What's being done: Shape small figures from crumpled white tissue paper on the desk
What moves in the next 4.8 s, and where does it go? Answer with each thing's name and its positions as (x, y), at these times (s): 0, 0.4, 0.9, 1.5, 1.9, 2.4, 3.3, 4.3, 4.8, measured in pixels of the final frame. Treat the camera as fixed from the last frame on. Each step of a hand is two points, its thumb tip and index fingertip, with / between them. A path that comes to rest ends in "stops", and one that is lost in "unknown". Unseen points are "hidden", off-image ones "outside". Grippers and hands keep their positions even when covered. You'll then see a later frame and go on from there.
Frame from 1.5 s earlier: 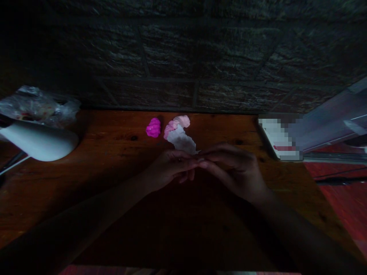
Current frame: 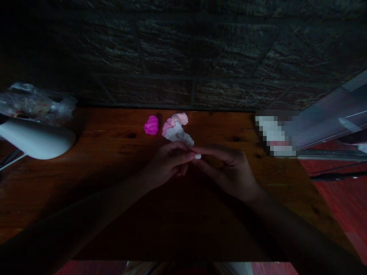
left hand: (197, 154)/(189, 155) (201, 165)/(191, 158) (202, 164)/(202, 154) (197, 155)/(197, 148) (203, 161)/(205, 152) (200, 155)/(197, 155) (198, 160)/(188, 159) (203, 161)/(202, 169) (199, 156)/(196, 160)
right hand: (196, 162)/(186, 151) (195, 164)/(186, 159) (196, 161)/(195, 162) (197, 161)/(188, 153) (194, 164)/(198, 164) (197, 160)/(191, 152) (193, 167)/(184, 155) (191, 168)/(186, 156) (195, 164)/(188, 155)

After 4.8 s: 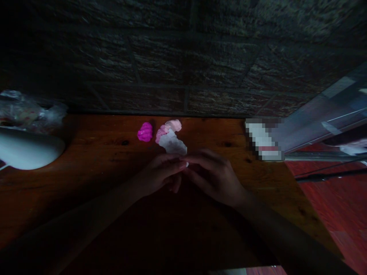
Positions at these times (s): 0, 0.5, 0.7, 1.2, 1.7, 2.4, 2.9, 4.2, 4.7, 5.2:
small white tissue ball: (187, 164) (187, 165) (187, 166) (188, 168) (190, 169) (193, 171) (188, 169) (187, 171) (184, 167) hidden
left hand: (190, 164)/(188, 168) (191, 162)/(192, 171) (192, 167)/(190, 171) (192, 170)/(192, 172) (194, 173)/(193, 168) (195, 172)/(197, 176) (191, 168)/(193, 166) (191, 166)/(193, 173) (188, 164)/(192, 164) (185, 160)/(180, 165)
right hand: (186, 172)/(179, 163) (187, 170)/(181, 164) (185, 173)/(180, 165) (185, 175)/(183, 169) (187, 171)/(183, 172) (185, 175)/(189, 174) (186, 176)/(182, 171) (184, 177)/(180, 172) (185, 176)/(177, 157) (185, 175)/(182, 156)

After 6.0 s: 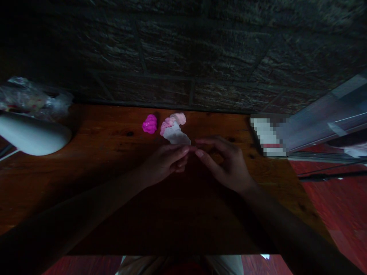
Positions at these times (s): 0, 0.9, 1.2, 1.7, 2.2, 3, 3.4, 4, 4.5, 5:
small white tissue ball: hidden (193, 156) (193, 159) (192, 156) (188, 151) (185, 153) stops
left hand: (191, 148)/(194, 153) (194, 156)/(196, 157) (196, 161)/(196, 161) (195, 156)/(195, 156) (191, 149)/(192, 151) (191, 147)/(192, 153) (191, 150)/(189, 156) (190, 152)/(186, 155) (195, 158)/(193, 154) (194, 158)/(188, 159)
right hand: (196, 154)/(194, 144) (194, 161)/(190, 155) (191, 165)/(185, 157) (191, 164)/(185, 150) (190, 168)/(187, 147) (195, 156)/(192, 148) (195, 156)/(192, 148) (195, 155)/(193, 148) (194, 157)/(191, 150) (197, 154)/(193, 148)

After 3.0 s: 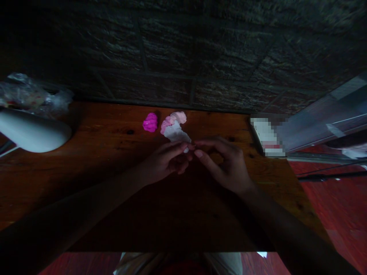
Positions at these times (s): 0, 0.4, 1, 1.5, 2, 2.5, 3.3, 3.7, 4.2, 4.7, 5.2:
small white tissue ball: (186, 150) (186, 151) (186, 151) (186, 152) (184, 151) (182, 152) (179, 154) (189, 158) (188, 158) (187, 158) (192, 153)
left hand: (192, 145)/(193, 151) (192, 148)/(189, 154) (191, 150)/(187, 153) (195, 155)/(193, 152) (195, 155)/(188, 157) (194, 152)/(195, 153) (188, 141)/(182, 165) (196, 161)/(189, 156) (190, 154)/(184, 162) (193, 150)/(195, 149) (194, 154)/(198, 151)
right hand: (195, 154)/(193, 146) (195, 153)/(193, 146) (196, 153)/(194, 146) (194, 155)/(192, 147) (197, 152)/(194, 146) (197, 152)/(194, 146) (196, 153)/(193, 147) (196, 153)/(193, 146) (196, 153)/(192, 147) (194, 155)/(191, 147) (191, 160)/(187, 152)

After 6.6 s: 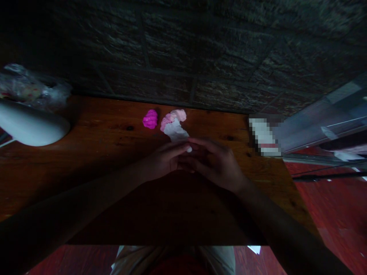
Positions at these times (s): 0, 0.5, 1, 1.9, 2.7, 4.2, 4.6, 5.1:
small white tissue ball: (189, 149) (178, 147) (187, 150) (185, 149) (192, 151) (193, 158) (189, 155) (188, 152)
left hand: (192, 147)/(198, 148) (185, 133)/(182, 153) (191, 145)/(194, 147) (190, 141)/(196, 147) (192, 149)/(196, 152) (193, 158)/(197, 160) (192, 151)/(197, 159) (192, 155)/(187, 148)
right hand: (190, 162)/(183, 142) (201, 145)/(197, 137) (200, 145)/(194, 140) (191, 156)/(188, 145) (189, 160)/(186, 148) (189, 165)/(181, 155) (188, 163)/(183, 151) (208, 137)/(206, 136)

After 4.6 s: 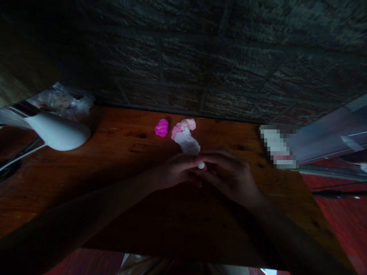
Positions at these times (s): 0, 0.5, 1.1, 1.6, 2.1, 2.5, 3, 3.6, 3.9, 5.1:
small white tissue ball: (201, 165) (200, 161) (198, 157) (201, 160) (201, 162) (206, 160) (220, 146) (218, 149) (217, 150) hidden
torn white tissue scrap: hidden hidden hidden hidden hidden hidden hidden hidden (188, 141) (208, 153)
left hand: (205, 160)/(208, 169) (204, 165)/(198, 157) (201, 150)/(205, 156) (208, 164)/(210, 163) (206, 158)/(209, 166) (210, 170)/(212, 164) (193, 144)/(197, 132) (194, 145)/(197, 141) (194, 142)/(196, 138) (207, 160)/(210, 147)
right hand: (200, 172)/(195, 160) (220, 148)/(217, 146) (209, 159)/(205, 153) (202, 166)/(199, 159) (200, 169)/(197, 160) (205, 166)/(199, 157) (218, 149)/(214, 144) (218, 151)/(213, 144) (233, 141)/(227, 138) (210, 159)/(206, 147)

